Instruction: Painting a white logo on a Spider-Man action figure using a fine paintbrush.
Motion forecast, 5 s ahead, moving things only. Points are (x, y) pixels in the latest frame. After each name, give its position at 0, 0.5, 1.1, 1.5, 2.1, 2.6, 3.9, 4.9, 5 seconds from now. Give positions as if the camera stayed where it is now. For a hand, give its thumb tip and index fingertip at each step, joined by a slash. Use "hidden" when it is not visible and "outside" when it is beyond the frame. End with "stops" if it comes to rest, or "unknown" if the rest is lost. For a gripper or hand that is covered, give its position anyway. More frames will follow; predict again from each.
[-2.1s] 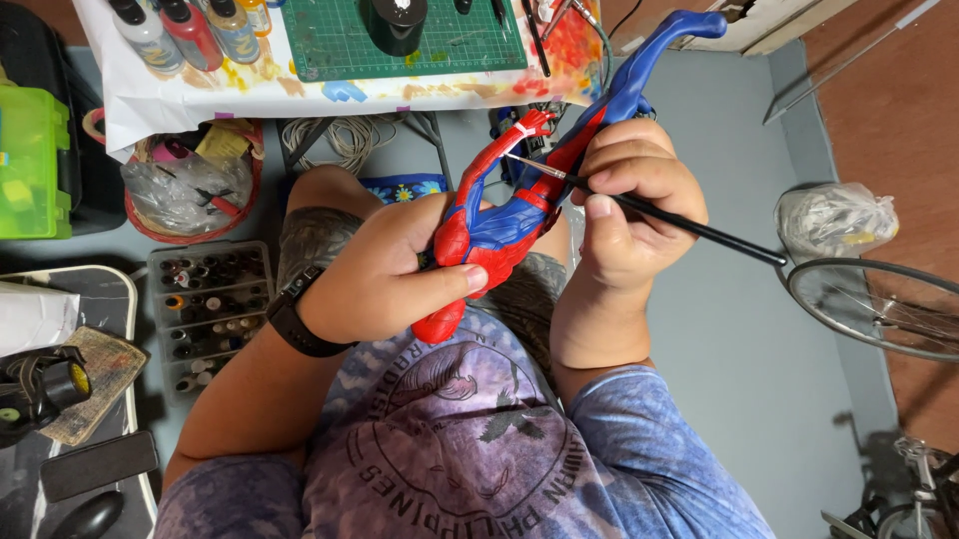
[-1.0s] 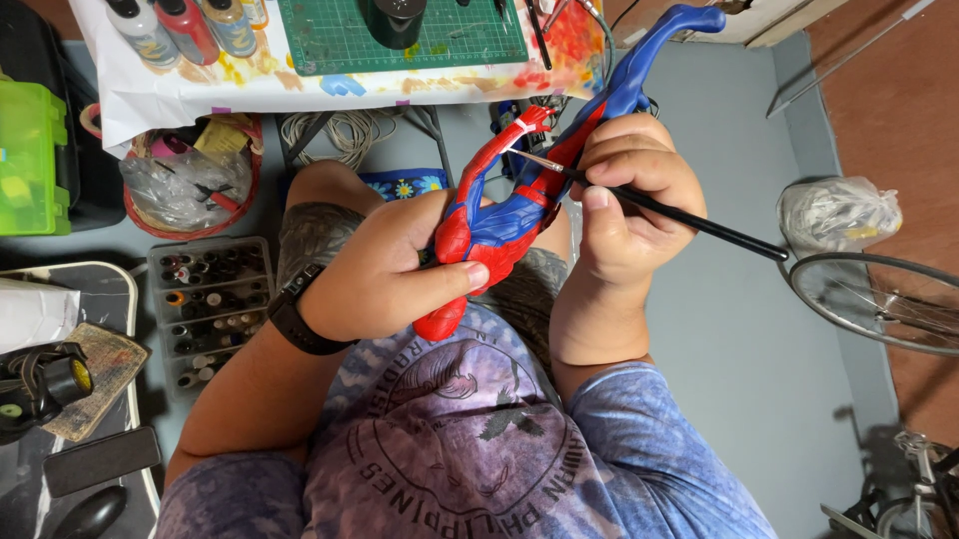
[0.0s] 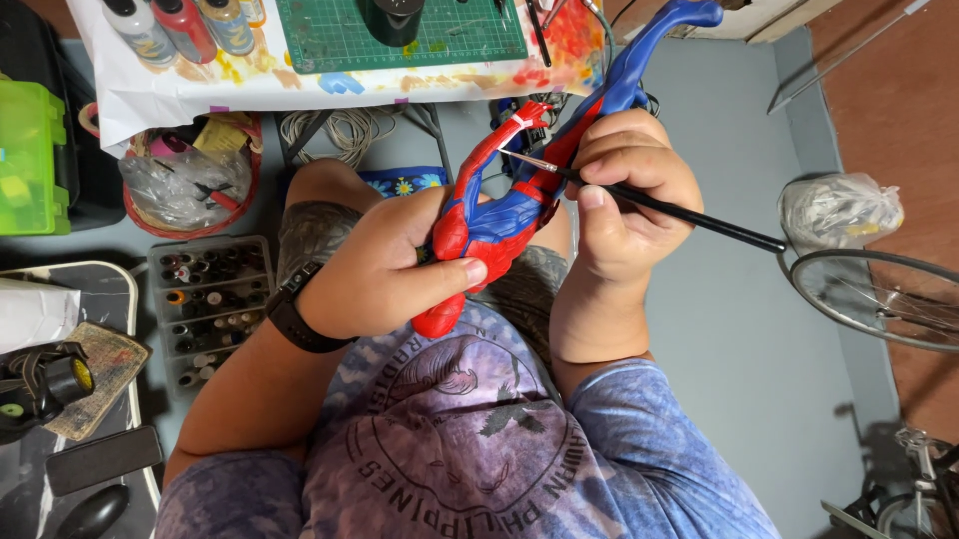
left hand: (472, 259)/(472, 241) (472, 260)/(473, 241) (470, 261)/(472, 240) (470, 260)/(471, 242) (470, 261)/(469, 245) (471, 261)/(469, 245) (467, 261)/(466, 249) (466, 261)/(464, 247) (473, 263)/(443, 252)

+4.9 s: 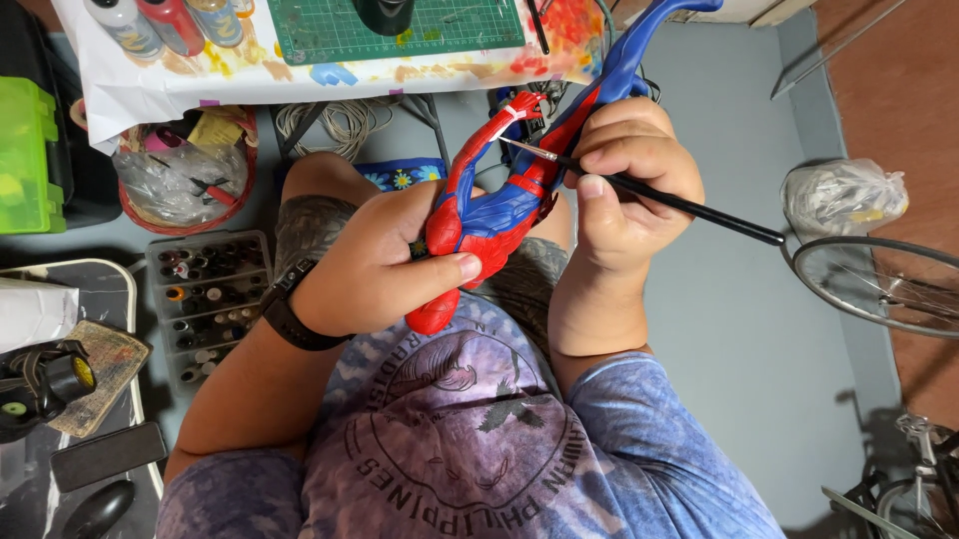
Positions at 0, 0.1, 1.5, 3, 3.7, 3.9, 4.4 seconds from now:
left hand: (462, 256)/(460, 241) (469, 257)/(439, 247) (471, 259)/(424, 251) (469, 259)/(428, 253) (469, 260)/(429, 253) (469, 259)/(429, 253) (447, 242)/(439, 236)
right hand: (580, 174)/(585, 167) (586, 169)/(591, 164) (584, 170)/(588, 168) (592, 161)/(595, 161) (601, 158)/(606, 157) (607, 163)/(611, 161) (597, 159)/(602, 158)

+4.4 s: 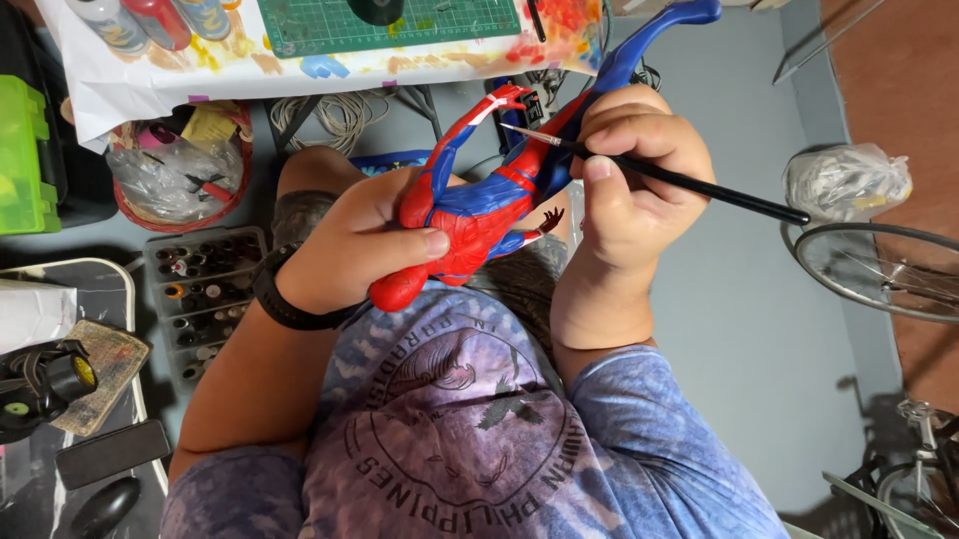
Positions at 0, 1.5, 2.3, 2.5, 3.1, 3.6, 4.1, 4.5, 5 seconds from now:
red and blue Spider-Man figure: (518, 177) (521, 184) (520, 200) stops
fine black-handled paintbrush: (655, 172) (666, 194) (640, 259) stops
left hand: (442, 237)/(434, 231) (461, 264)/(453, 241) (471, 290)/(434, 271) stops
right hand: (594, 150)/(599, 149) (625, 187)/(625, 167) (604, 243)/(601, 228) (598, 239)/(598, 229) (594, 236)/(596, 225) (596, 235)/(600, 223) (593, 232)/(595, 220) (597, 235)/(599, 220) (601, 234)/(599, 217)

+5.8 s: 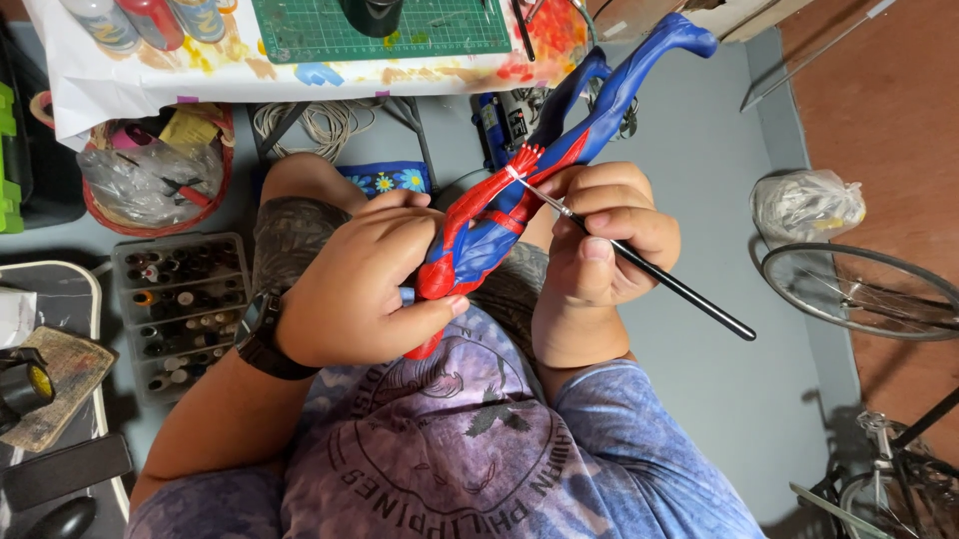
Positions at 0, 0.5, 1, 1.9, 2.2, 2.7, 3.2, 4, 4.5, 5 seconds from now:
red and blue Spider-Man figure: (515, 210) (514, 209) (515, 210) (512, 207) (509, 212) (507, 215) (481, 186) (489, 203) (489, 209) (487, 211)
fine black-handled paintbrush: (635, 259) (631, 258) (633, 259) (631, 241) (630, 243) (615, 247) (651, 232) (667, 270) (678, 302) (649, 311)
left hand: (467, 292)/(434, 276) (465, 290)/(426, 280) (466, 293)/(429, 280) (453, 280)/(416, 267) (448, 281)/(437, 272) (445, 278)/(444, 265) (426, 254)/(423, 235) (451, 276)/(447, 234) (450, 293)/(450, 238) (450, 287)/(451, 238)
right hand: (597, 238)/(595, 226) (586, 233)/(589, 223) (590, 236)/(590, 224) (595, 223)/(594, 211) (576, 216)/(578, 207) (558, 215)/(557, 204) (605, 213)/(603, 197) (621, 264)/(611, 248) (624, 281)/(607, 272) (610, 291)/(595, 279)

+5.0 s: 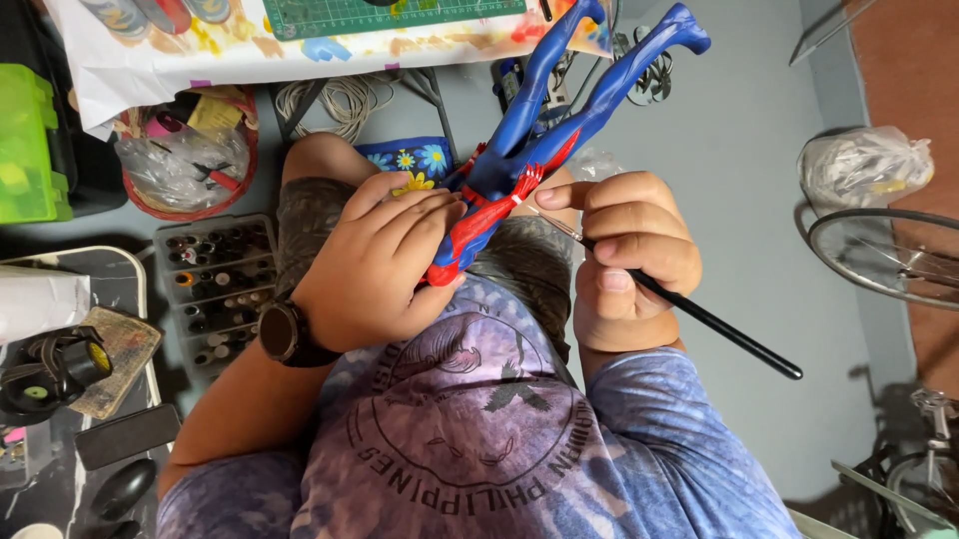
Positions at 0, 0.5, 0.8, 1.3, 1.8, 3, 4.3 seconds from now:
red and blue Spider-Man figure: (496, 187) (490, 183) (440, 172) (423, 134) (436, 118) (515, 148) (322, 98)
fine black-handled paintbrush: (661, 290) (676, 293) (714, 234) (671, 231) (648, 145) (627, 3) outside
left hand: (460, 266)/(459, 216) (458, 269)/(452, 215) (407, 247)/(409, 191) (364, 211)/(385, 147) (378, 194)/(418, 140) (439, 186)/(498, 164) (322, 181)/(360, 163)
right hand: (618, 270)/(604, 257) (629, 263)/(621, 245) (695, 223)/(692, 206) (646, 206)/(641, 191) (618, 101)/(641, 77) (576, 0)/outside outside

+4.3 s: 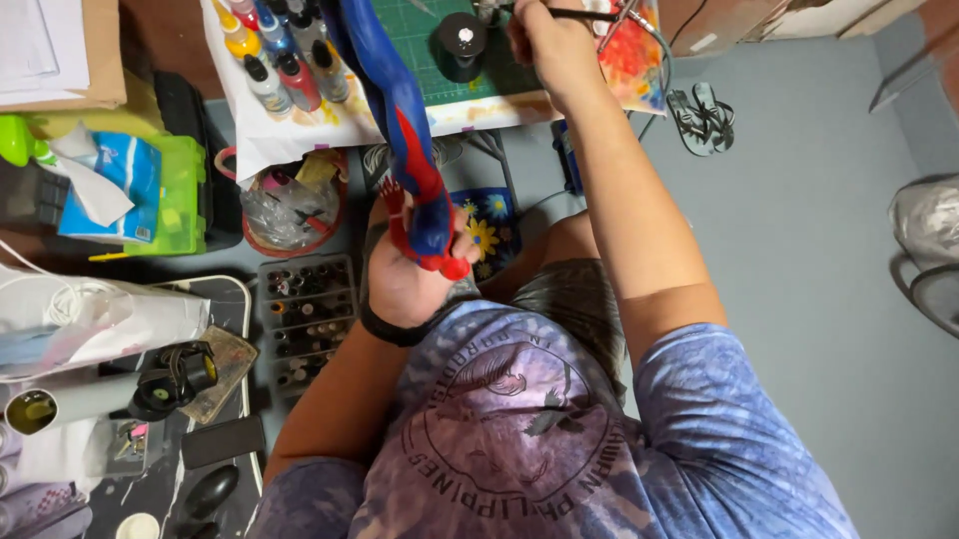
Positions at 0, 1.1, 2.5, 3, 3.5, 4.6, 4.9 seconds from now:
red and blue Spider-Man figure: (414, 157) (409, 154) (530, 152) stops
fine black-handled paintbrush: (562, 12) hidden (640, 313) (630, 318) (621, 306) stops
left hand: (408, 221)/(439, 208) (400, 200)/(435, 195) (523, 208)/(539, 194) (525, 211)/(537, 203) stops

